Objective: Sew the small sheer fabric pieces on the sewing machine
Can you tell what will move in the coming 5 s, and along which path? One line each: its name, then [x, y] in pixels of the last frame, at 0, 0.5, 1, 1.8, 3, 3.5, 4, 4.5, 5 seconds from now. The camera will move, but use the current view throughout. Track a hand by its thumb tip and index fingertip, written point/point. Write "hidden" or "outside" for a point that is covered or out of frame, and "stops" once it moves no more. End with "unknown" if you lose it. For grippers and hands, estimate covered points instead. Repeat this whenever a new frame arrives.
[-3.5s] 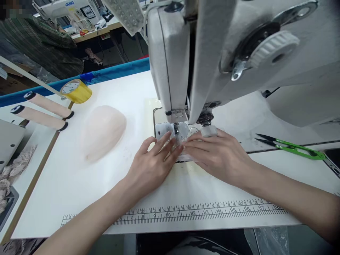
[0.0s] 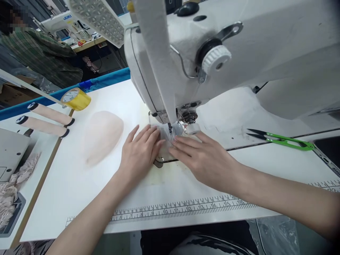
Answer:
sheer pale fabric piece: [166, 138] [171, 135] [171, 137] [169, 134] [171, 135] [169, 135] [171, 134] [174, 135] [171, 136]
left hand: [164, 143]/[165, 133] [173, 149]/[173, 138] [178, 153]/[174, 137] [173, 153]/[173, 139] [173, 136]/[172, 134] [170, 134]/[171, 134] [169, 134]/[171, 135] [172, 143]/[173, 141] [170, 155]/[176, 143]
right hand: [185, 152]/[171, 147] [187, 141]/[179, 142] [188, 139]/[179, 137] [182, 138]/[176, 141] [175, 131]/[178, 133] [174, 132]/[177, 134] [174, 132]/[176, 134] [178, 139]/[177, 142] [182, 149]/[178, 147]

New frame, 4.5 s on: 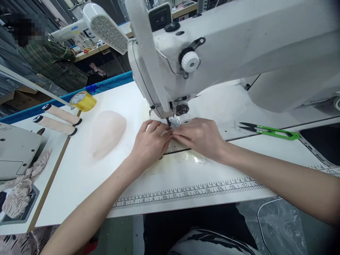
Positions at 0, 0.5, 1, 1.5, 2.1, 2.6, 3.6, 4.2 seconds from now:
sheer pale fabric piece: [172, 129] [170, 131] [170, 130] [169, 129] [166, 130] [167, 128] [157, 131] [102, 161]
left hand: [170, 136]/[171, 135] [168, 147]/[174, 137] [168, 146]/[174, 136] [168, 141]/[173, 132] [169, 148]/[172, 138] [169, 143]/[171, 132] [144, 137]/[149, 143] [70, 153]/[78, 156]
right hand: [175, 132]/[175, 135] [179, 141]/[176, 140] [177, 141]/[174, 137] [176, 138]/[174, 135] [186, 133]/[174, 136] [182, 130]/[173, 130] [175, 142]/[159, 127] [91, 147]/[102, 149]

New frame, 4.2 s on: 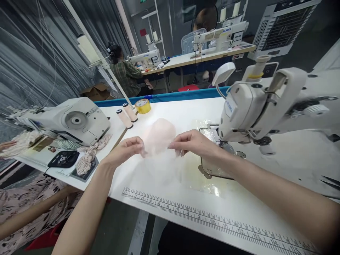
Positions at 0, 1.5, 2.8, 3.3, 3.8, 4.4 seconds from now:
sheer pale fabric piece: [158, 157] [160, 137] [157, 137] stops
sheer pale fabric piece: hidden hidden hidden hidden [265, 237] [276, 214]
left hand: [145, 142]/[144, 146] [160, 149]/[153, 129] unknown
right hand: [168, 144]/[171, 148] [158, 119]/[155, 119] unknown

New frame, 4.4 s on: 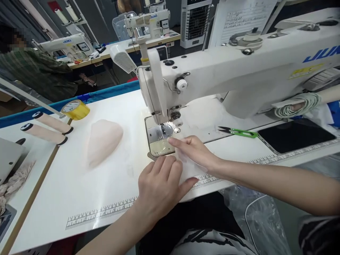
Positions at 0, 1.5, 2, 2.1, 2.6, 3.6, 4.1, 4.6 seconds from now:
sheer pale fabric piece: [189, 167] [158, 179] [169, 165] [169, 163] [168, 159] stops
left hand: [198, 177]/[179, 169] [134, 154]/[138, 165] [171, 149]/[162, 147] [168, 148]/[161, 147] [163, 147]/[165, 147] [163, 148]/[165, 148] [165, 149]/[161, 151] [162, 147]/[166, 145]
right hand: [166, 140]/[189, 151] [170, 155]/[171, 157] [165, 147]/[169, 149] [167, 145]/[170, 147] [172, 145]/[168, 144] [172, 146]/[168, 145] [172, 145]/[170, 147] [172, 146]/[168, 145]

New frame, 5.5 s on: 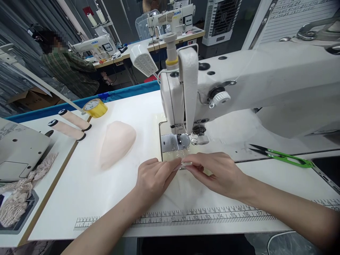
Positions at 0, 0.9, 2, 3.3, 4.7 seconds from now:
sheer pale fabric piece: [184, 183] [186, 181] [186, 183] [186, 186] [186, 165]
left hand: [178, 164]/[181, 161] [174, 165]/[184, 157] [179, 167]/[181, 165] [180, 168]/[182, 163] [181, 165]/[185, 154]
right hand: [191, 165]/[185, 162] [191, 164]/[186, 162] [192, 166]/[187, 164] [195, 169]/[188, 171] [187, 149]/[186, 149]

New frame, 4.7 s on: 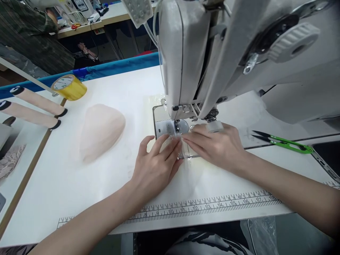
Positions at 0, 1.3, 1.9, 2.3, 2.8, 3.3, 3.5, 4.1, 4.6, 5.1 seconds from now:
sheer pale fabric piece: [185, 154] [182, 142] [184, 150] [183, 145] [179, 142] [182, 147] [182, 146] [180, 139] [180, 139] [178, 134]
left hand: [180, 155]/[184, 142] [183, 149]/[181, 133] [174, 175]/[179, 162] [169, 144]/[177, 142] [178, 146]/[166, 158] [177, 164]/[187, 154] [176, 162]/[186, 151] [172, 144]/[183, 133] [174, 155]/[184, 143] [173, 146]/[181, 135]
right hand: [187, 137]/[185, 137] [189, 134]/[184, 126] [200, 154]/[198, 159] [196, 145]/[190, 147] [192, 140]/[190, 144] [195, 150]/[192, 158] [195, 148]/[191, 157] [190, 134]/[185, 137] [193, 142]/[186, 146] [192, 135]/[184, 137]

